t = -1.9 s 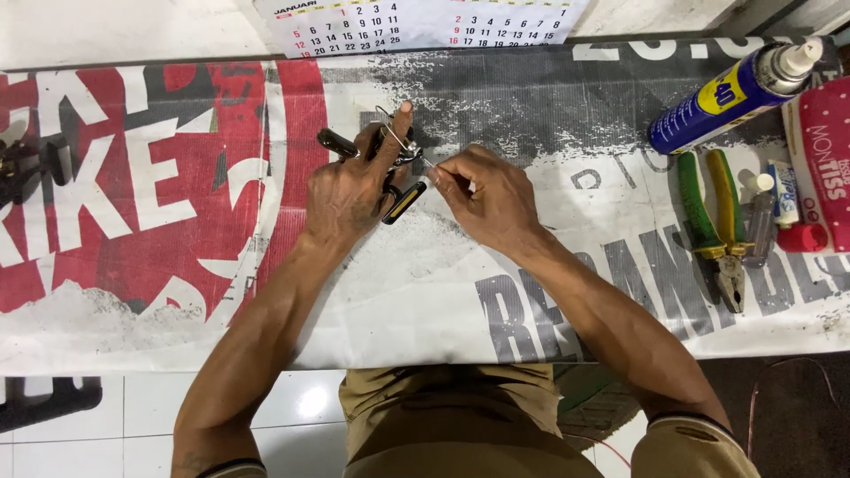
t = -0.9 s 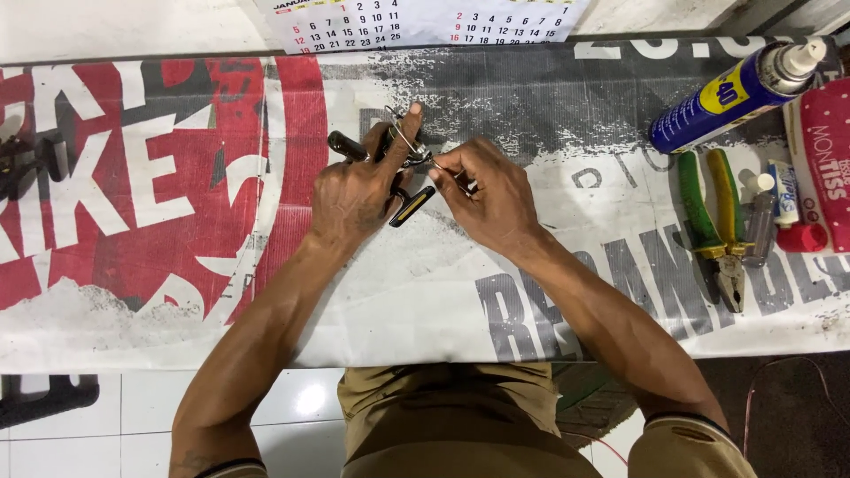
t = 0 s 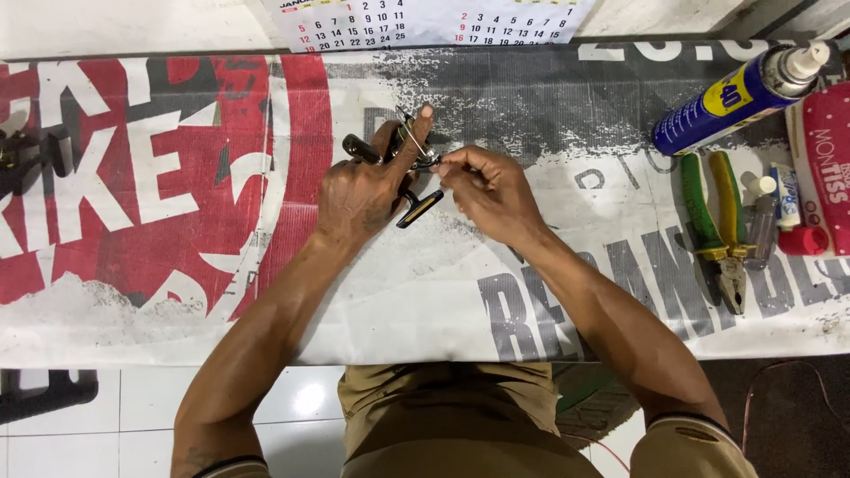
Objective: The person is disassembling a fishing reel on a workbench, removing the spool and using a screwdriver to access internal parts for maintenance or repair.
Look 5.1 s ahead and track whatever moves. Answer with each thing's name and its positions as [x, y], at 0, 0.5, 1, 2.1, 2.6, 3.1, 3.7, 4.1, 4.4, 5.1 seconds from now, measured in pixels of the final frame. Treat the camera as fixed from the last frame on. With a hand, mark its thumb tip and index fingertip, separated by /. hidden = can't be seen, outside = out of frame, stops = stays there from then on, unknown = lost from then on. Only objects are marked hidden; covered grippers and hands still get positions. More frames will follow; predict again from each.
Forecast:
black and gold spinning fishing reel: [404, 162] [405, 161] [405, 163] [369, 142] [362, 136] stops
red-handled screwdriver: [475, 181] [491, 224] [490, 228] [452, 183] stops
left hand: [413, 162]/[432, 113] [413, 165]/[429, 116] [413, 165]/[432, 116] [388, 140]/[380, 94] [384, 135]/[372, 88] stops
right hand: [446, 168]/[439, 174] [441, 168]/[444, 173] [440, 163]/[438, 172] [454, 177]/[429, 164] [452, 184]/[432, 157] [452, 184]/[433, 158] [453, 183]/[436, 156] [451, 184]/[433, 159] [438, 185]/[433, 159] [444, 182]/[447, 187]

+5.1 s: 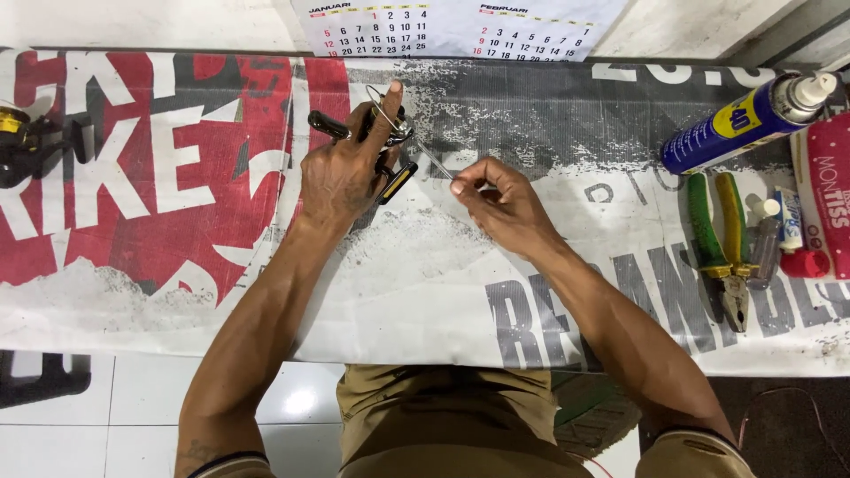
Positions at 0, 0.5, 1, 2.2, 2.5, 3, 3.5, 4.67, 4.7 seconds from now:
black and gold spinning fishing reel: [380, 141] [389, 147] [402, 154] [417, 178] [420, 176] [420, 172] [421, 170] [431, 167] [431, 167]
red-handled screwdriver: [464, 189] [466, 204] [473, 218] hidden hidden hidden hidden hidden hidden
left hand: [399, 140]/[393, 94] [398, 145]/[406, 103] [411, 162]/[424, 113] [419, 188]/[435, 152] [422, 191]/[437, 152] [413, 190]/[429, 156] [430, 185]/[446, 146] [435, 179]/[447, 144] [434, 179]/[446, 144]
right hand: [458, 188]/[460, 193] [449, 196]/[455, 194] [451, 192]/[452, 191] [449, 187]/[442, 163] [449, 180]/[439, 170] [451, 174]/[440, 165] [453, 182]/[450, 156] [458, 178]/[462, 151] [458, 179]/[462, 152]

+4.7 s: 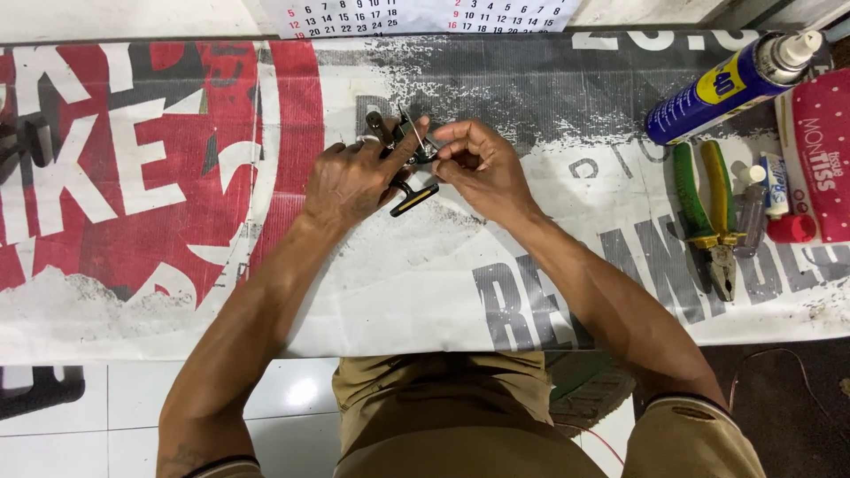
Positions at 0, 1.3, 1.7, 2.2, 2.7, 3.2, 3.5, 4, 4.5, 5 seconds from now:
black and gold spinning fishing reel: [409, 153] [402, 150] [407, 151] [405, 154] [403, 165] [395, 161] [366, 128] [355, 122] [350, 122] [335, 117]
red-handled screwdriver: hidden [477, 160] [474, 168] [473, 171] [469, 172] [469, 173] [480, 173] [481, 141] [473, 141] [464, 147]
left hand: [413, 165]/[423, 128] [416, 160]/[422, 119] [410, 159]/[425, 125] [407, 159]/[422, 128] [404, 175]/[418, 148] [407, 178]/[423, 144] [381, 146]/[371, 97] [354, 128]/[352, 82] [339, 120]/[347, 77] [319, 108]/[336, 67]
right hand: [439, 163]/[441, 135] [459, 144]/[461, 104] [433, 163]/[436, 131] [431, 166]/[433, 141] [426, 169]/[426, 157] [433, 157]/[427, 152] [463, 169]/[463, 151] [477, 149]/[476, 140] [469, 156]/[461, 131] [467, 159]/[454, 134]

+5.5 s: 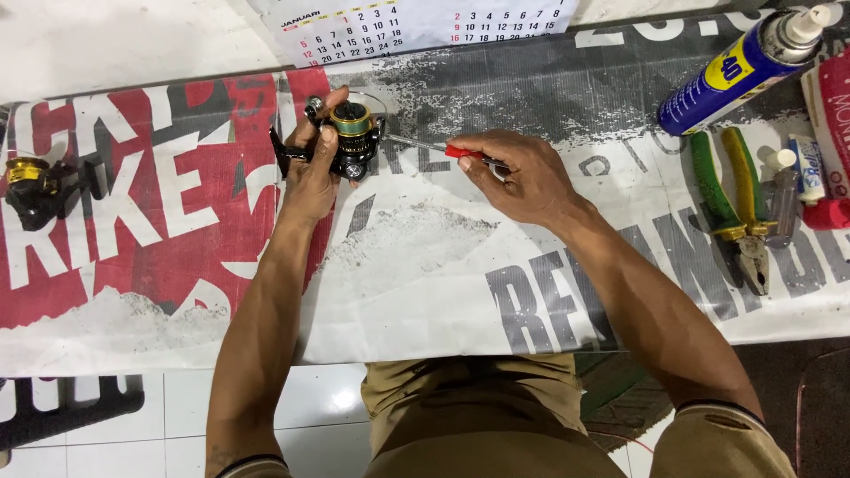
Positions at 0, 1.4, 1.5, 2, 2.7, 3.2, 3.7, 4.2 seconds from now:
right hand: [466, 163]/[452, 142] [467, 163]/[454, 142] [467, 161]/[453, 143] [467, 160]/[452, 149] [471, 158]/[456, 161] [466, 161]/[469, 178] [460, 164]/[463, 165] [453, 167]/[468, 167]

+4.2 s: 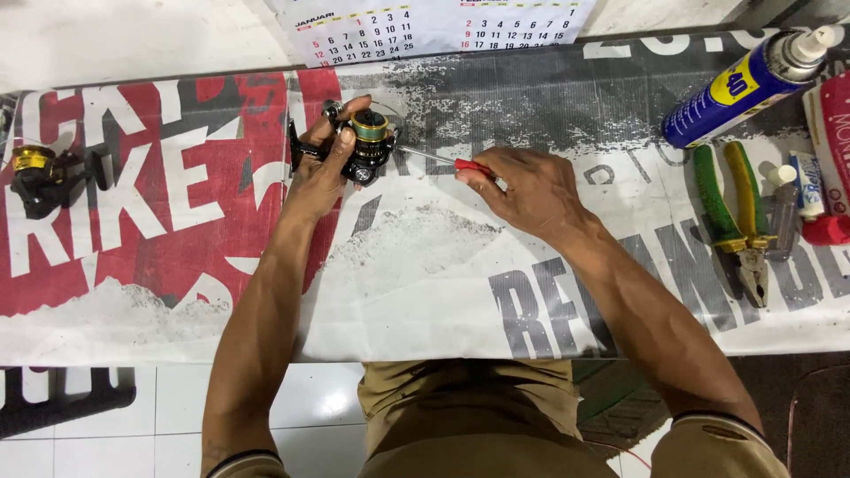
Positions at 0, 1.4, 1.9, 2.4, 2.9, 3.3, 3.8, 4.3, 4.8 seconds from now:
red-handled screwdriver: [473, 166] [473, 166] [472, 166] [475, 165] [484, 167] [484, 168] [487, 168] [499, 163] [486, 175]
right hand: [461, 171]/[476, 172] [465, 171]/[481, 167] [462, 173]/[482, 167] [469, 169]/[483, 167] [475, 164]/[486, 166] [471, 163]/[477, 159] [470, 166]/[475, 162] [483, 165]/[488, 155] [469, 175]/[467, 163]

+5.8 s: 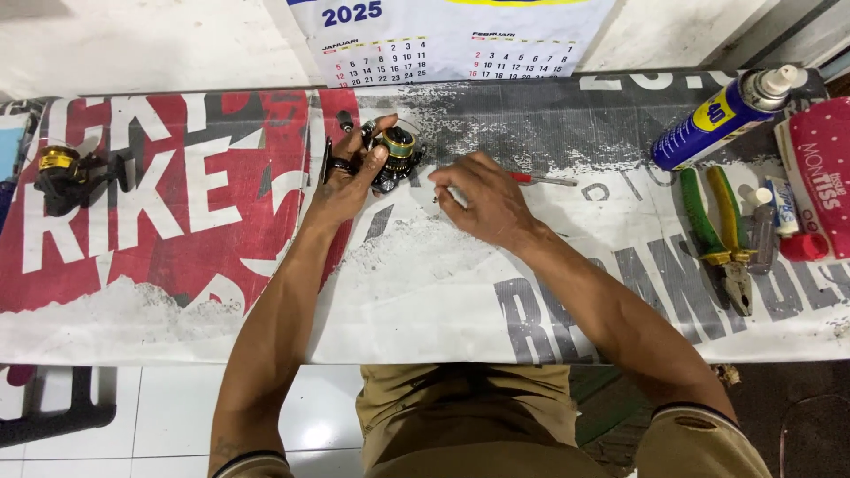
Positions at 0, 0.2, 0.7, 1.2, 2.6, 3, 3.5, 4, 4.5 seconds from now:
black and gold spinning fishing reel: [386, 153] [400, 161] [408, 164] [411, 162] [411, 155] [398, 144] [393, 142] [392, 142] [414, 169]
left hand: [383, 149]/[392, 114] [398, 156]/[406, 122] [405, 161]/[410, 129] [413, 162]/[417, 135] [413, 166]/[416, 133] [398, 151]/[393, 119] [392, 145]/[386, 113] [388, 149]/[384, 115] [413, 172]/[415, 145]
right hand: [441, 191]/[433, 180] [442, 177]/[446, 142] [441, 172]/[438, 150] [443, 171]/[442, 151] [496, 152]/[485, 172] [456, 177]/[452, 165] [452, 201]/[435, 174] [459, 180]/[447, 137] [452, 170]/[443, 146]

